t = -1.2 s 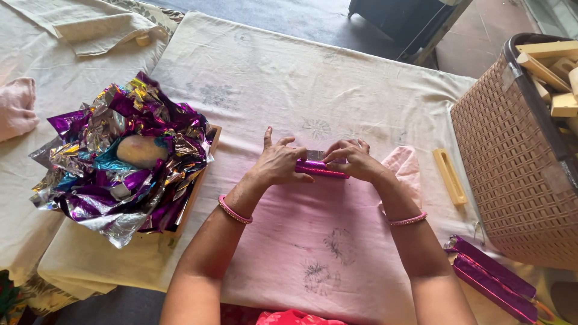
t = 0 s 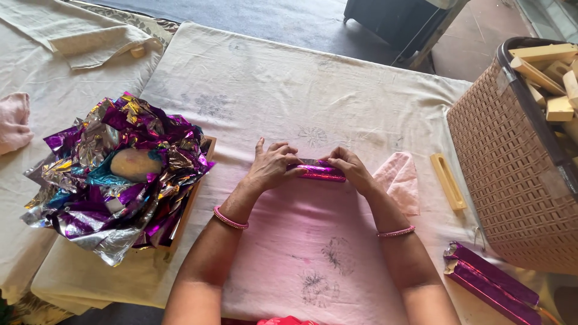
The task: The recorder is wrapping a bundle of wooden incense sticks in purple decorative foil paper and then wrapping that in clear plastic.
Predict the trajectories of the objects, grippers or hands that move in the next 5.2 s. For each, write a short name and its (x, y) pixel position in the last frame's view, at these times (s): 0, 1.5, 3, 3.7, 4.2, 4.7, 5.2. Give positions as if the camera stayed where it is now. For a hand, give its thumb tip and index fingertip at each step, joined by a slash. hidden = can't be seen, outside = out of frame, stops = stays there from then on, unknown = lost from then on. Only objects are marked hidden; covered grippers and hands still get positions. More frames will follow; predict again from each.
left hand: (305, 174)/(299, 166) (302, 178)/(298, 164) (298, 175)/(300, 165) (306, 173)/(305, 161) (296, 163)/(307, 151) (300, 168)/(306, 153) (300, 165)/(302, 160)
right hand: (329, 158)/(329, 160) (318, 183)/(317, 154) (321, 178)/(319, 158) (320, 174)/(322, 158) (324, 177)/(323, 162) (324, 176)/(324, 158) (320, 178)/(319, 165)

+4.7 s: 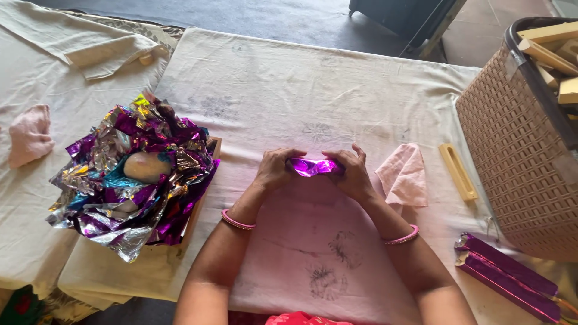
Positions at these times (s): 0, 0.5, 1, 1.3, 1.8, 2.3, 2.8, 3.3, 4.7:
left hand: (301, 167)/(305, 151) (301, 164)/(303, 159) (295, 163)/(301, 160) (296, 170)/(301, 163) (302, 168)/(300, 163) (296, 164)/(298, 162) (298, 167)/(297, 161) (296, 168)/(296, 163) (292, 160)/(296, 148)
right hand: (325, 173)/(323, 156) (321, 176)/(319, 162) (326, 176)/(318, 163) (324, 178)/(321, 166) (325, 173)/(327, 166) (324, 174)/(322, 167) stops

